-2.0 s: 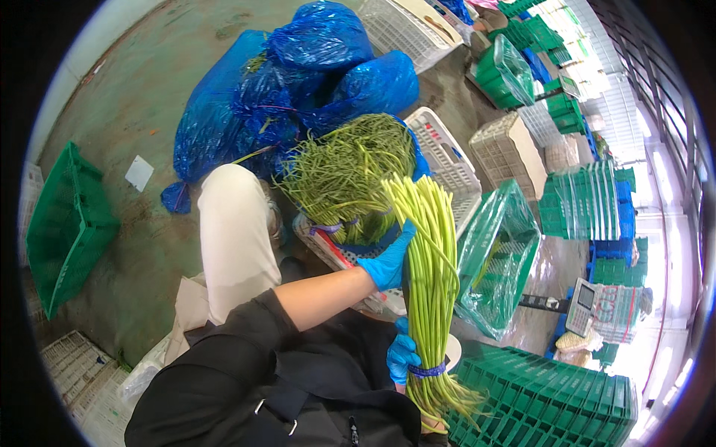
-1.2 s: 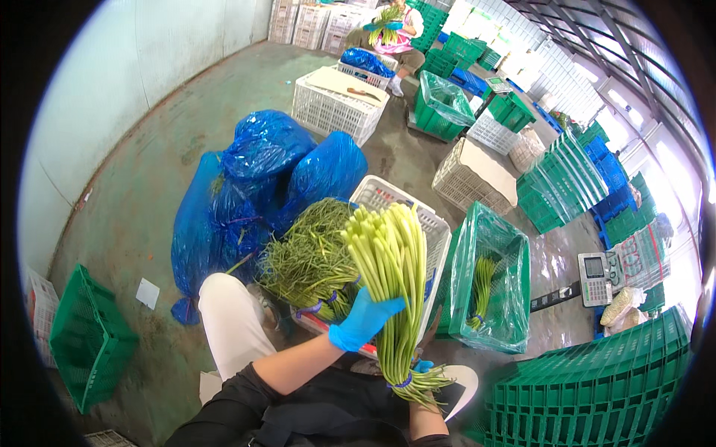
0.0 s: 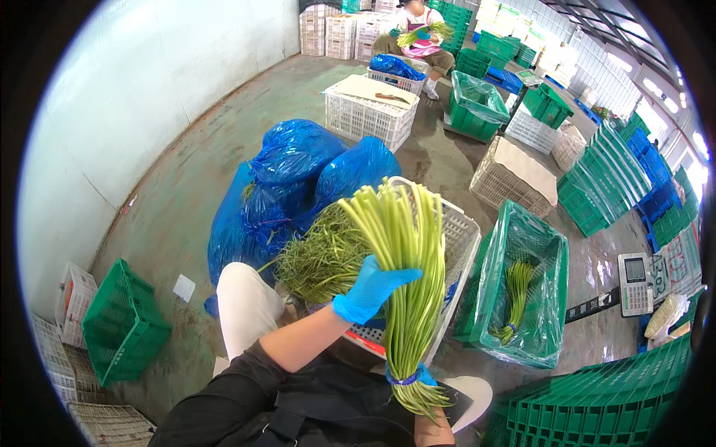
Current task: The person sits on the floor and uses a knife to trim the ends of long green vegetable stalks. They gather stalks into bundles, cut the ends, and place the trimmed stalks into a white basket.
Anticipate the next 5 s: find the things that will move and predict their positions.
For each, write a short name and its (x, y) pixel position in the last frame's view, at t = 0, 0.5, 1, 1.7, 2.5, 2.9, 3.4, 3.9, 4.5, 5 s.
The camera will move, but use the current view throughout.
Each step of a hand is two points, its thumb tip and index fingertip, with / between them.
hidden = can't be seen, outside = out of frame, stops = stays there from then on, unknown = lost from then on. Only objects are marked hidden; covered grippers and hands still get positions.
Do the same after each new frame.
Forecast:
banded bundle of green stalks: (411, 293) (402, 312) (473, 309) (511, 297) stops
banded bundle of green stalks: hidden hidden hidden (349, 300) (345, 285) (357, 321) (359, 319) (348, 319) (344, 322) (341, 319)
knife with wooden handle: hidden hidden (502, 369) (529, 311) (416, 355) (386, 338) (373, 342) (355, 344) (341, 350) (344, 342)
left hand: (416, 272)/(415, 254) (359, 288)/(388, 311) (476, 220)/(510, 241) (338, 306)/(341, 297) (370, 288)/(371, 277) (388, 312)/(375, 312) (351, 311)/(356, 305) (329, 330)/(318, 328) (307, 334)/(309, 335) (315, 340)/(314, 340)
right hand: (415, 361)/(400, 353) (407, 365)/(398, 343) (492, 382)/(486, 338) (518, 329)/(524, 331) (412, 336)/(409, 337) (390, 322)/(382, 320) (371, 326)/(369, 322) (349, 335)/(347, 331) (330, 340)/(329, 338) (337, 337)/(334, 337)

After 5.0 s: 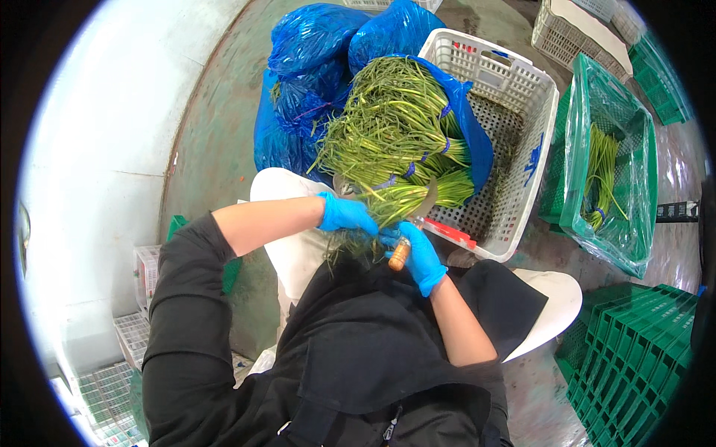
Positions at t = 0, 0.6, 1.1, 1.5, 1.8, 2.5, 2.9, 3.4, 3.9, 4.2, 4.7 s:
banded bundle of green stalks: (405, 201) (410, 196) (417, 189) (422, 183) (417, 186) (396, 196) (396, 196) (401, 198) (413, 217) (414, 215) (405, 208)
knife with wooden handle: (412, 229) (388, 226) (391, 220) (385, 205) (371, 208) (477, 220) (403, 215) (462, 245) (429, 245) (428, 241) (404, 236)
left hand: (377, 232)/(377, 232) (356, 217)/(347, 211) (376, 190)/(371, 185) (390, 176)/(381, 171) (395, 162)/(387, 155) (457, 122)/(450, 114) (467, 81)/(472, 71) (428, 188)/(423, 169) (434, 197)/(420, 207) (408, 215)/(415, 234) (343, 239)/(342, 244)
right hand: (402, 225)/(399, 225) (388, 245)/(385, 257) (388, 218)/(382, 236) (387, 201)/(373, 220) (369, 203)/(362, 222) (476, 234)/(460, 249) (412, 236)/(397, 257) (452, 249)/(449, 255) (436, 217)/(418, 211) (427, 219)/(419, 214) (404, 252)/(405, 258)

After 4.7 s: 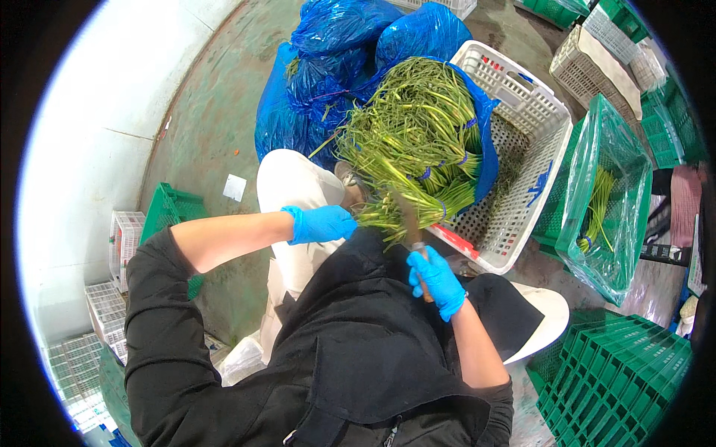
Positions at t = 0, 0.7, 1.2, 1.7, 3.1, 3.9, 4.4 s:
banded bundle of green stalks: (416, 210) (424, 205) (409, 191) (451, 166) (428, 155) (420, 156) (412, 158)
knife with wooden handle: (415, 238) (405, 241) (460, 280) (509, 198) (474, 175) (461, 154) (448, 146)
left hand: (353, 233)/(349, 238) (462, 146)/(455, 143) (435, 221)/(429, 205) (483, 163)/(484, 165) (419, 138)/(425, 135) (395, 122)/(397, 119) (404, 140)/(410, 136)
right hand: (414, 255)/(412, 260) (400, 261)/(400, 266) (460, 266)/(450, 267) (504, 188)/(470, 176) (451, 173)/(459, 166) (437, 161)/(438, 162) (426, 152)/(425, 154)

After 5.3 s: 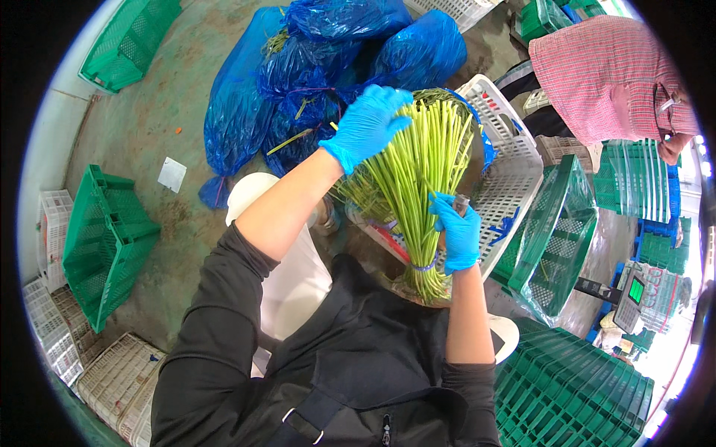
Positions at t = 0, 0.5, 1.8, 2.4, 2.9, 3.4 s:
banded bundle of green stalks: (416, 190) (415, 181) (413, 172) stops
knife with wooden handle: (464, 199) (458, 206) (457, 201) (458, 203) (459, 202) (444, 188)
left hand: (414, 127)/(406, 118) (437, 185)/(448, 182) (434, 172)/(439, 180) (436, 172)/(445, 173) (436, 174)/(443, 170) (417, 143)/(422, 162)
right hand: (439, 202)/(438, 195) (438, 198)/(434, 199) (428, 203)/(427, 202) (433, 202)/(431, 200) (435, 201)/(430, 201) (417, 198)/(416, 195)

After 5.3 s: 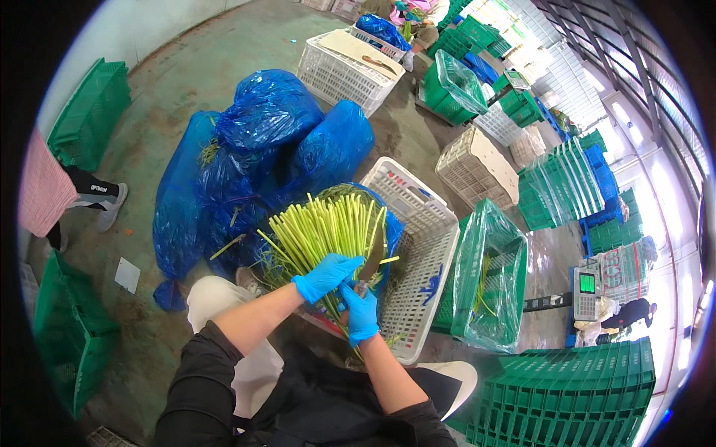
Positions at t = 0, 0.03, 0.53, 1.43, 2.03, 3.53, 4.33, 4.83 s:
knife with wooden handle: (366, 277) (365, 277) (371, 277) (384, 258) (378, 263) (379, 267) (370, 267) (353, 263)
left hand: (358, 259)/(355, 275) (358, 259)/(356, 274) (353, 247)/(352, 263) (360, 258)/(362, 265) (359, 263)/(358, 264) (321, 223)/(326, 225) (331, 268)/(328, 262) (331, 273)/(332, 259)
right hand: (343, 285)/(343, 284) (345, 284)/(344, 283) (349, 286)/(349, 285) (361, 273)/(361, 270) (360, 276)/(358, 273) (360, 282)/(359, 281) (354, 282)/(363, 282) (348, 280)/(356, 281)

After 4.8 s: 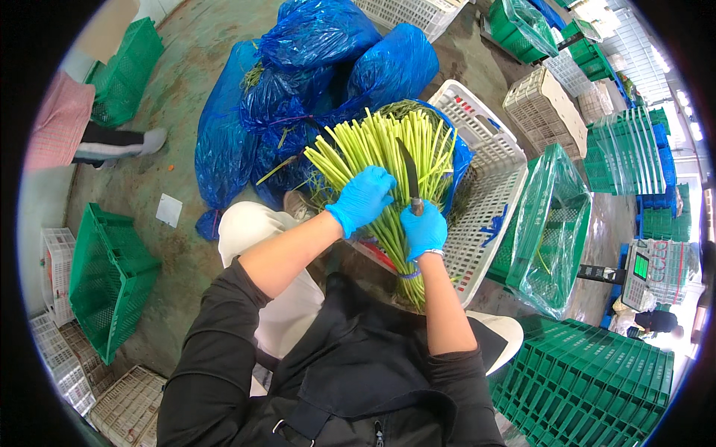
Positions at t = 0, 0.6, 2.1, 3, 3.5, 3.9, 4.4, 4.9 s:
banded bundle of green stalks: (394, 196) (395, 202) (381, 189) (393, 192) (387, 191) (393, 192) stops
knife with wooden handle: (414, 190) (433, 198) (414, 191) (434, 220) (415, 211) (421, 210) stops
left hand: (389, 199)/(391, 183) (395, 203)/(398, 198) (300, 79)/(302, 78) (395, 215)/(394, 211) (388, 219)/(388, 216) (361, 143)/(361, 141) (313, 86)/(312, 95) (402, 191)/(401, 192)
right hand: (407, 209)/(415, 211) (415, 214)/(417, 209) (395, 207)/(396, 207) (415, 216)/(415, 217) (392, 226)/(394, 222) (398, 223)/(400, 217) stops

